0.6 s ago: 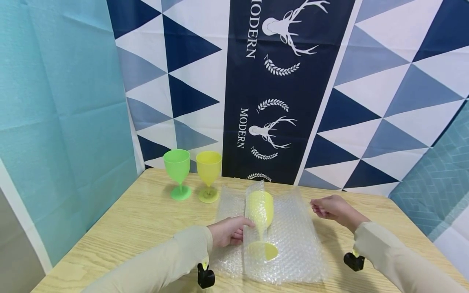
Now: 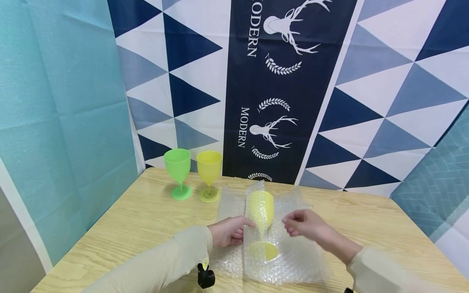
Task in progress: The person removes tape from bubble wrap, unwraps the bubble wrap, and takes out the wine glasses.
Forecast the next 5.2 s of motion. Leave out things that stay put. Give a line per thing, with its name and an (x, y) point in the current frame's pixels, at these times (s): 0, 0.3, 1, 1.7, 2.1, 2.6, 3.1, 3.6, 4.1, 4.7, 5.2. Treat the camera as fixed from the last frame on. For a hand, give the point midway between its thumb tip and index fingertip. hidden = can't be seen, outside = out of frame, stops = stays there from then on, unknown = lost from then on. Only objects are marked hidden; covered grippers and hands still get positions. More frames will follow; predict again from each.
left hand: (261, 228) (260, 228) (261, 228) (261, 228) (261, 227) (255, 222) (268, 220) (256, 241) (235, 249) (236, 264) (241, 263)
right hand: (292, 224) (288, 253) (309, 267) (305, 271) stops

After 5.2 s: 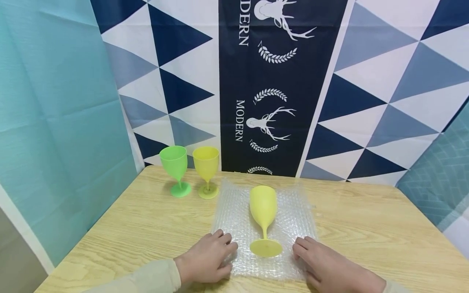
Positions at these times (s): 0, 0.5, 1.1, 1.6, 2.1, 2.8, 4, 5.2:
yellow plastic wine glass: (264, 214) (264, 214) (264, 214) (264, 214) (264, 214) (264, 216) (251, 203) (190, 178)
left hand: (240, 259) (241, 257) (249, 233) (263, 198) (265, 189) (279, 193) (255, 173) (196, 162)

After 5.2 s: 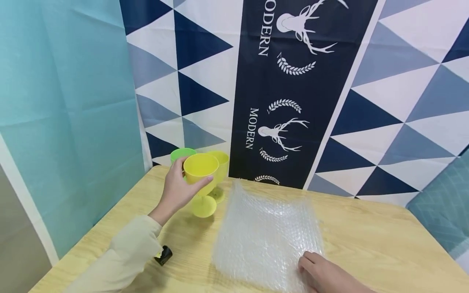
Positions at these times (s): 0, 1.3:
left hand: (208, 167) (200, 179)

